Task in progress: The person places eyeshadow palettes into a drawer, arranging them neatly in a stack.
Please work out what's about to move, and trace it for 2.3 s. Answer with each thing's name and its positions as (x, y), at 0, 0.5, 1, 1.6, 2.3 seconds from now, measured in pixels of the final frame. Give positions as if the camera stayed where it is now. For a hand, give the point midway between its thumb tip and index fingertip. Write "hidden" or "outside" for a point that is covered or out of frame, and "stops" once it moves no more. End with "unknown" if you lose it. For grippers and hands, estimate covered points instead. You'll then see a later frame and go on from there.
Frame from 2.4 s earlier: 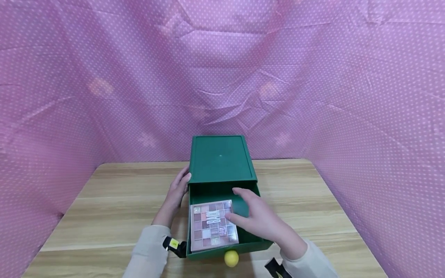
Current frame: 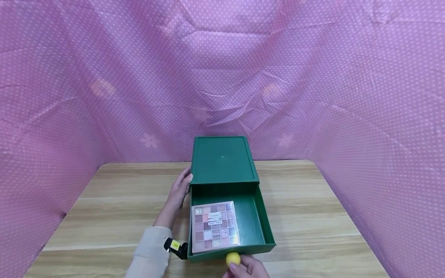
green drawer with yellow knob: (232, 250) (225, 239) (226, 221) (228, 206) hidden
right hand: (223, 263) (216, 251) (218, 230) (221, 212) unknown

